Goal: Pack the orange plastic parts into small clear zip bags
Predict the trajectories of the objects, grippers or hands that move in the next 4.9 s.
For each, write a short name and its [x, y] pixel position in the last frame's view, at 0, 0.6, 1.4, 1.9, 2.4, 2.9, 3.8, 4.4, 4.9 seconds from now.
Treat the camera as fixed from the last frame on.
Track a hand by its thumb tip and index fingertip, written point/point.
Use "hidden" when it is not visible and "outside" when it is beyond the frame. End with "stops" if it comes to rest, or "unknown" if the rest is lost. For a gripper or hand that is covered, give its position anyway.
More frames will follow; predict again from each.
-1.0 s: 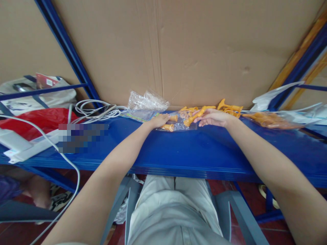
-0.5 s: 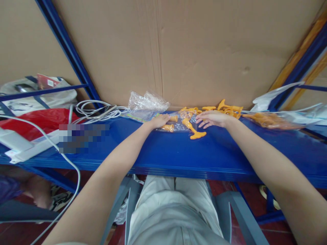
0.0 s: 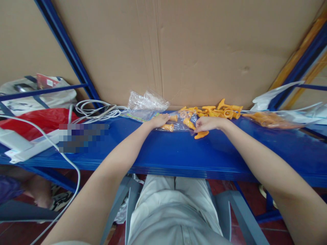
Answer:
orange plastic horn-shaped part: [195, 129] [188, 117] [186, 118] [183, 120] [179, 120] stops
right hand: [194, 132]/[200, 131] [193, 119]/[193, 120] [191, 120]/[191, 122] [187, 120]/[188, 121] [185, 118]/[183, 116] [185, 124]/[182, 118] [184, 125]/[183, 123] [180, 127]/[178, 127] [180, 129]/[180, 130]

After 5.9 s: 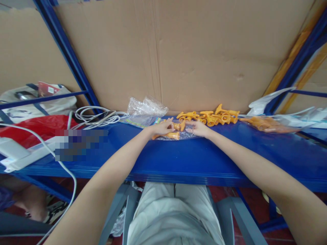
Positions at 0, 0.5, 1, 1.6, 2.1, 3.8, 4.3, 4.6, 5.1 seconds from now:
orange plastic horn-shaped part: hidden [204, 118] [204, 118] [200, 122] [195, 127] [188, 132] [184, 129] [182, 129] [178, 129]
left hand: [174, 130]/[171, 131] [174, 130]/[171, 131] [174, 127]/[171, 130] [174, 128]/[171, 130] [178, 129]/[178, 130] [172, 121]/[171, 120] [173, 122]/[172, 120] [172, 120]/[172, 118] [171, 120]/[171, 118]
right hand: [185, 130]/[180, 123] [201, 118]/[198, 116] [201, 119]/[201, 115] [192, 124]/[194, 118] [188, 130]/[189, 132] [194, 135]/[194, 134] [188, 128]/[187, 129] [184, 127]/[183, 124] [183, 129]/[184, 126]

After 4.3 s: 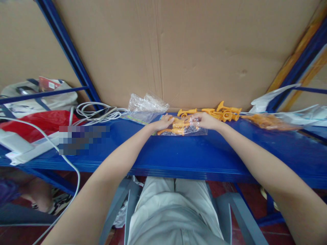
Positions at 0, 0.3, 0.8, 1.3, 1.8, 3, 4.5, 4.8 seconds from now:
orange plastic horn-shaped part: hidden hidden hidden hidden [209, 114] [208, 116] [198, 119] [193, 119]
left hand: [174, 119]/[173, 116] [173, 117]/[173, 115] [172, 117]/[172, 115] [176, 121]/[176, 116] [177, 122]/[178, 121] [176, 122]/[177, 120] stops
right hand: [189, 124]/[188, 125] [185, 124]/[184, 121] [184, 126]/[185, 122] [185, 126]/[183, 122] [201, 117]/[197, 113] [209, 120]/[209, 115] [203, 114]/[200, 112] [197, 117]/[195, 113]

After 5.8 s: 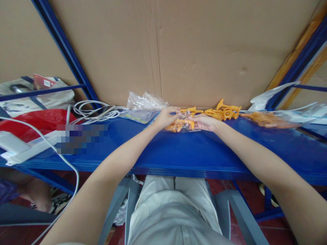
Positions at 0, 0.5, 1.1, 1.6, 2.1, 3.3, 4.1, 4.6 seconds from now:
clear zip bag with colorful header: [178, 124] [178, 124] [178, 124] [176, 124] [177, 125] [174, 128] [177, 135] [182, 135]
left hand: [180, 114]/[181, 115] [182, 115]/[183, 116] [181, 114]/[182, 116] [175, 117]/[174, 122] [175, 118]/[174, 121] [171, 114]/[167, 122] [174, 116]/[173, 116] [170, 117]/[169, 117]
right hand: [187, 119]/[185, 119] [182, 120]/[185, 122] [178, 124]/[184, 128] [183, 121]/[186, 127] [179, 127]/[184, 129] [193, 115]/[193, 117] [192, 115]/[189, 114] [193, 118]/[191, 115]

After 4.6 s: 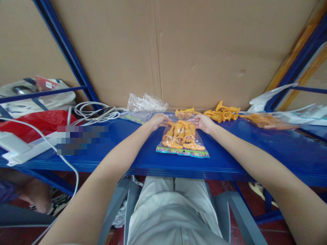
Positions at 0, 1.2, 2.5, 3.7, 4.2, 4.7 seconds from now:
clear zip bag with colorful header: [182, 136] [176, 137] [187, 117] [284, 114] [283, 117] [281, 118]
left hand: [169, 118]/[169, 119] [163, 122]/[167, 125] [159, 115]/[164, 118] [160, 119]/[165, 123] stops
right hand: [193, 119]/[191, 117] [189, 123]/[192, 126] [199, 106]/[197, 105] [318, 99]/[292, 99] [275, 106]/[301, 104] [252, 109]/[264, 105]

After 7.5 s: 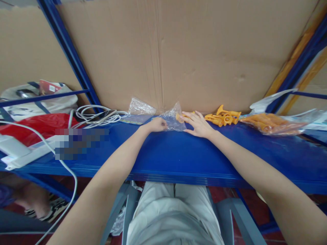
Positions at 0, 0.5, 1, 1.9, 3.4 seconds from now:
orange plastic horn-shaped part: [186, 116] [186, 116] [186, 116] [179, 116] [189, 115]
left hand: [167, 127]/[166, 129] [168, 126]/[167, 124] [168, 129]/[165, 123] [164, 126]/[160, 125] [163, 126]/[161, 125]
right hand: [185, 129]/[179, 117] [186, 124]/[182, 127] [193, 119]/[190, 121] [182, 123]/[177, 119] [194, 118]/[193, 119]

